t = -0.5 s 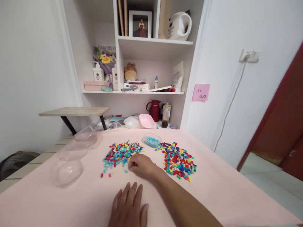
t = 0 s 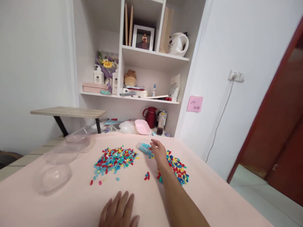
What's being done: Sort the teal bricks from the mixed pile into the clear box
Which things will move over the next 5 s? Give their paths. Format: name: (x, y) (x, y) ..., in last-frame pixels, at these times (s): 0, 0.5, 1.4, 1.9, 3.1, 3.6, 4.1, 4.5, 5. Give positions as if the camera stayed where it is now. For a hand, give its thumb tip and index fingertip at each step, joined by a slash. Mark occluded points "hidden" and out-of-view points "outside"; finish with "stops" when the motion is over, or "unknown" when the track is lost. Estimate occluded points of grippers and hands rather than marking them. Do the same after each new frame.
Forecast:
small teal brick: (117, 179) (117, 179) (144, 150) hidden hidden hidden hidden hidden hidden
small teal brick: hidden hidden hidden hidden (133, 169) (133, 168) (132, 171) (140, 149) hidden
right hand: (152, 143)/(151, 140) (122, 180)/(115, 176) (139, 152)/(137, 150) (148, 146)/(144, 145) (136, 164)/(130, 168) (136, 173)/(131, 169) (134, 176)/(132, 172) (141, 152)/(138, 152) (155, 145)/(152, 142)

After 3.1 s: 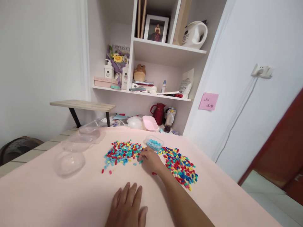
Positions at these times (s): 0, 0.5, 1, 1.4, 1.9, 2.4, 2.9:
small teal brick: (141, 162) (141, 162) (140, 164) (149, 144) hidden hidden hidden
small teal brick: (135, 164) (135, 164) (135, 164) (135, 164) (135, 164) (135, 165) (141, 168)
right hand: (144, 158)/(138, 161) (144, 166)/(139, 162) (142, 169)/(140, 165) (149, 147)/(147, 146) (164, 141)/(161, 138) (135, 170)/(133, 167) (160, 140)/(158, 136)

